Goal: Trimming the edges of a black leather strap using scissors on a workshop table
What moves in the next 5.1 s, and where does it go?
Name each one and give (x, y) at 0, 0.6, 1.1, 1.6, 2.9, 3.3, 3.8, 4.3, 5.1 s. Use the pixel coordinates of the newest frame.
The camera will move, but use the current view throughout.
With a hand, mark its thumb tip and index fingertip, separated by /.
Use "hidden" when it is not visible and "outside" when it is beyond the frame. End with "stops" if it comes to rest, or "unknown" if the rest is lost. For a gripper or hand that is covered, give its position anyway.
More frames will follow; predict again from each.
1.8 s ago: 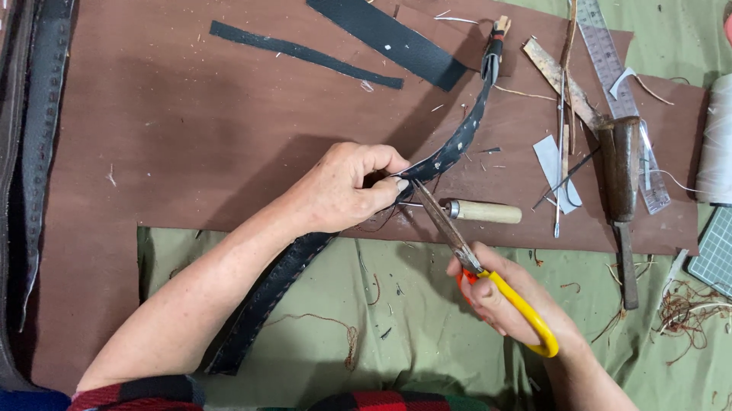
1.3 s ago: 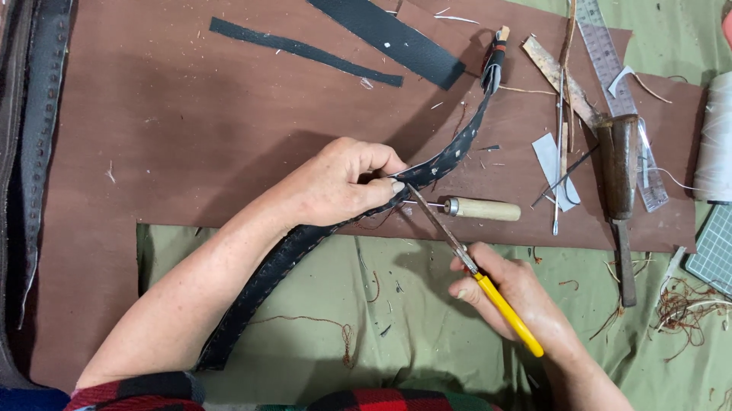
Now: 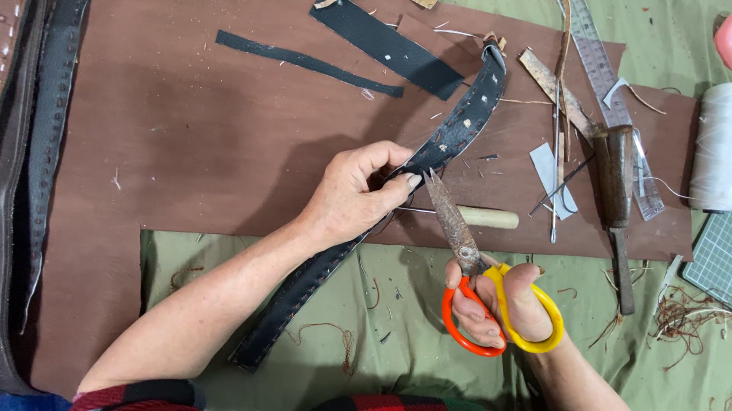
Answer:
black stitched leather strap: (412, 171) (411, 170) (418, 170) (417, 170) (405, 200) (405, 202) (402, 198) (402, 201) (399, 204)
scissors with yellow and orange handles: (470, 258) (467, 258) (463, 259) (463, 259) (452, 253) (447, 256) (448, 253) (453, 255) (464, 259)
left hand: (411, 179)/(423, 172) (412, 178)/(423, 169) (414, 178)/(421, 175) (415, 180)/(422, 174) (410, 177)/(417, 169) (413, 177)/(420, 167) (409, 171)/(416, 165) (411, 175)/(418, 170) (412, 181)/(407, 189)
right hand: (542, 271)/(452, 288) (537, 271)/(450, 287) (522, 272)/(442, 281) (501, 264)/(440, 278) (466, 260)/(433, 269) (444, 265)/(429, 276) (481, 261)/(428, 272) (480, 261)/(434, 276) (491, 268)/(452, 288)

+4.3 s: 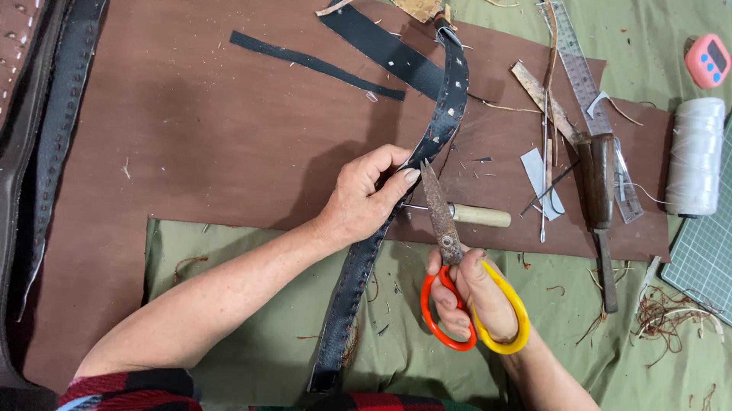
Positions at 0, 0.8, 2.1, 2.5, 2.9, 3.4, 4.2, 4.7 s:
black stitched leather strap: (404, 196) (402, 198) (402, 187) (405, 187) (405, 170) (403, 172) (396, 202) (394, 202)
scissors with yellow and orange handles: (451, 249) (460, 254) (460, 252) (462, 248) (465, 251) (466, 257) (462, 258) (456, 257)
left hand: (413, 171)/(419, 168) (414, 177)/(409, 185) (408, 168)/(408, 174) (409, 172)/(412, 176) (407, 174)/(405, 181) (405, 180)/(408, 185) (404, 191)/(407, 191) (402, 188)/(401, 192)
right hand: (477, 254)/(432, 270) (486, 262)/(449, 283) (510, 273)/(440, 276) (498, 262)/(444, 270) (474, 256)/(446, 272) (463, 291)/(446, 271) (433, 293)/(471, 259) (433, 283)/(463, 251)

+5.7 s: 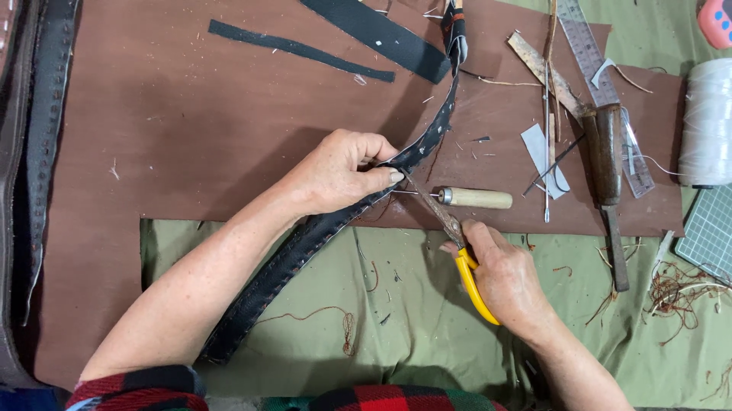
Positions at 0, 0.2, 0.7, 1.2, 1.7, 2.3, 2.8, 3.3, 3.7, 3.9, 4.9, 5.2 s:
black stitched leather strap: (387, 192) (386, 191) (389, 192) (394, 193) (392, 197) (393, 200) (391, 205) (380, 218) (375, 223) stops
scissors with yellow and orange handles: (459, 242) (463, 240) (466, 249) (460, 253) (464, 260) (466, 260) (481, 257) (480, 269) (469, 273) (469, 272) (461, 279) (459, 274)
left hand: (391, 174)/(402, 171) (393, 176)/(403, 172) (409, 174)/(395, 177) (415, 171)/(410, 170) (415, 178)/(401, 180) (413, 181)/(400, 183) (409, 188)/(404, 192) (399, 207)/(392, 210) (386, 213)/(384, 218) (386, 213)/(385, 220) (378, 223)/(374, 225) (381, 217)/(382, 222)
right hand: (449, 251)/(460, 231) (457, 251)/(461, 239) (495, 270)/(447, 273) (498, 269)/(437, 275) (497, 278)/(442, 286) (482, 275)/(450, 289) (482, 278)/(467, 281) (487, 284)/(467, 293) (477, 286)/(461, 301) (488, 287)/(457, 300) (467, 305)/(452, 307) (487, 293)/(446, 301)

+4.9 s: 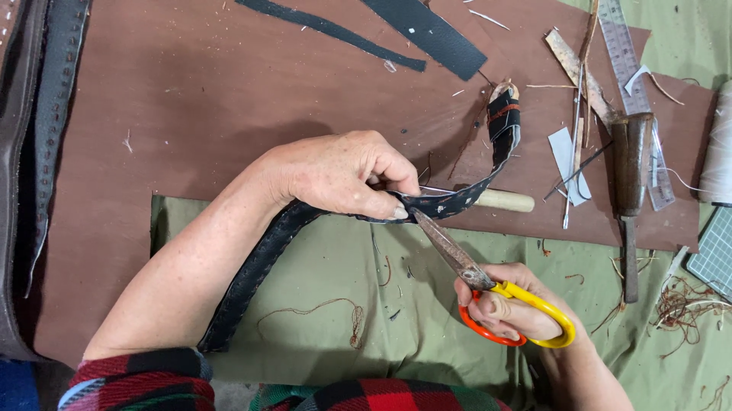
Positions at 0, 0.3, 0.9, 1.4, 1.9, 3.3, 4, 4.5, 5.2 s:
black stitched leather strap: (395, 219) (396, 215) (396, 210) (410, 198) (418, 192) (433, 194) (430, 188) (430, 187) (414, 221)
scissors with yellow and orange handles: (477, 277) (477, 272) (472, 270) (487, 256) (488, 250) (475, 232) (476, 228) (493, 243) (519, 278)
left hand: (399, 215)/(394, 216) (403, 208)/(403, 214) (411, 199)/(400, 204) (436, 179)/(437, 181) (432, 164)/(451, 159) (442, 162)/(447, 152) (444, 156)/(443, 145) (445, 164)/(456, 155) (434, 209)/(455, 207)
right hand: (482, 304)/(464, 305) (509, 294)/(459, 298) (466, 296)/(458, 296) (504, 286)/(464, 268) (482, 286)/(463, 252) (454, 250)/(486, 217) (461, 236)/(480, 217) (490, 279)/(474, 250) (600, 303)/(490, 301)

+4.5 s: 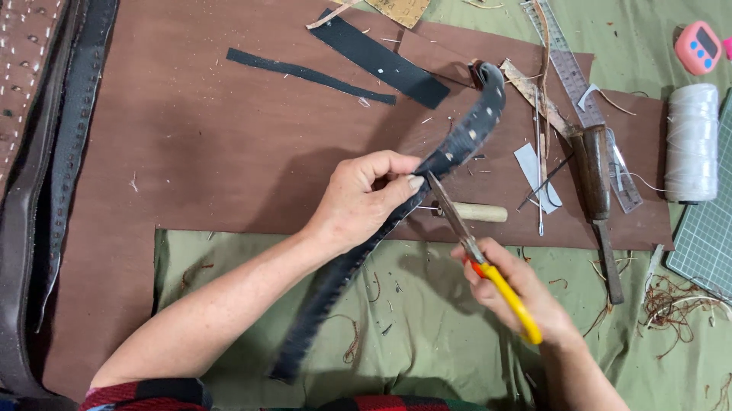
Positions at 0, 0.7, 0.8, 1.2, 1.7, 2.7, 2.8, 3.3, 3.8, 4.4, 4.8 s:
black stitched leather strap: (406, 204) (391, 235) (390, 237) (385, 239) (381, 237) (377, 243) (376, 244) (375, 256) (375, 248) stops
scissors with yellow and orange handles: (475, 253) (492, 281) (490, 283) (480, 284) (470, 284) (465, 292) (465, 292) (460, 300) (464, 297) (466, 294) (466, 292)
left hand: (417, 183)/(426, 175) (408, 223)/(426, 220) (403, 227)/(423, 224) (388, 228)/(413, 233) (384, 227)/(404, 234) (379, 233)/(399, 242) (379, 233)/(399, 243) (384, 247)/(406, 256) (391, 240)/(408, 246) (387, 235)/(406, 240) (386, 233)/(407, 237)
right hand: (475, 289)/(457, 261) (560, 295)/(471, 306) (558, 296)/(469, 308) (541, 294)/(465, 313) (514, 299)/(453, 310) (494, 310)/(450, 320) (494, 310)/(451, 321) (510, 311)/(450, 329) (534, 310)/(442, 322) (526, 309)/(448, 316) (517, 307)/(449, 318)

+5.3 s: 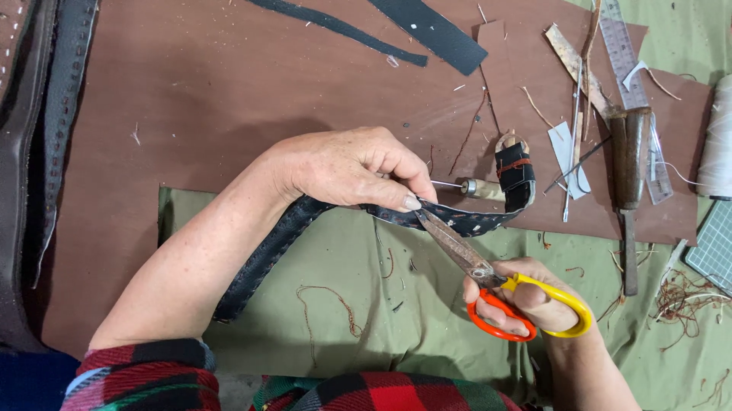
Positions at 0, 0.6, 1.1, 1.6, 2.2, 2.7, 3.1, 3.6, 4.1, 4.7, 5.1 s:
black stitched leather strap: (398, 217) (399, 215) (399, 213) (399, 215) (410, 209) (412, 208) (412, 201) (411, 197) (409, 197) (410, 195) (415, 184)
scissors with yellow and orange handles: (485, 274) (485, 272) (481, 270) (486, 275) (506, 266) (498, 263) (496, 259) (495, 259) (490, 259) (496, 260) (525, 252)
left hand: (409, 205)/(428, 216) (418, 199)/(431, 212) (415, 198)/(427, 211) (417, 200)/(431, 213) (433, 193)/(449, 202) (439, 187)/(451, 201) (435, 178)/(457, 188) (434, 171)/(458, 177) (433, 172)/(456, 180) (434, 170)/(457, 178) (439, 166)/(461, 154)
right hand: (536, 294)/(466, 302) (531, 286)/(473, 299) (521, 286)/(467, 298) (495, 294)/(481, 306) (588, 290)/(478, 293) (543, 277)/(472, 291) (576, 275)/(470, 276) (582, 265)/(480, 267) (554, 261)/(470, 279) (561, 264)/(479, 262) (607, 311)/(488, 256)

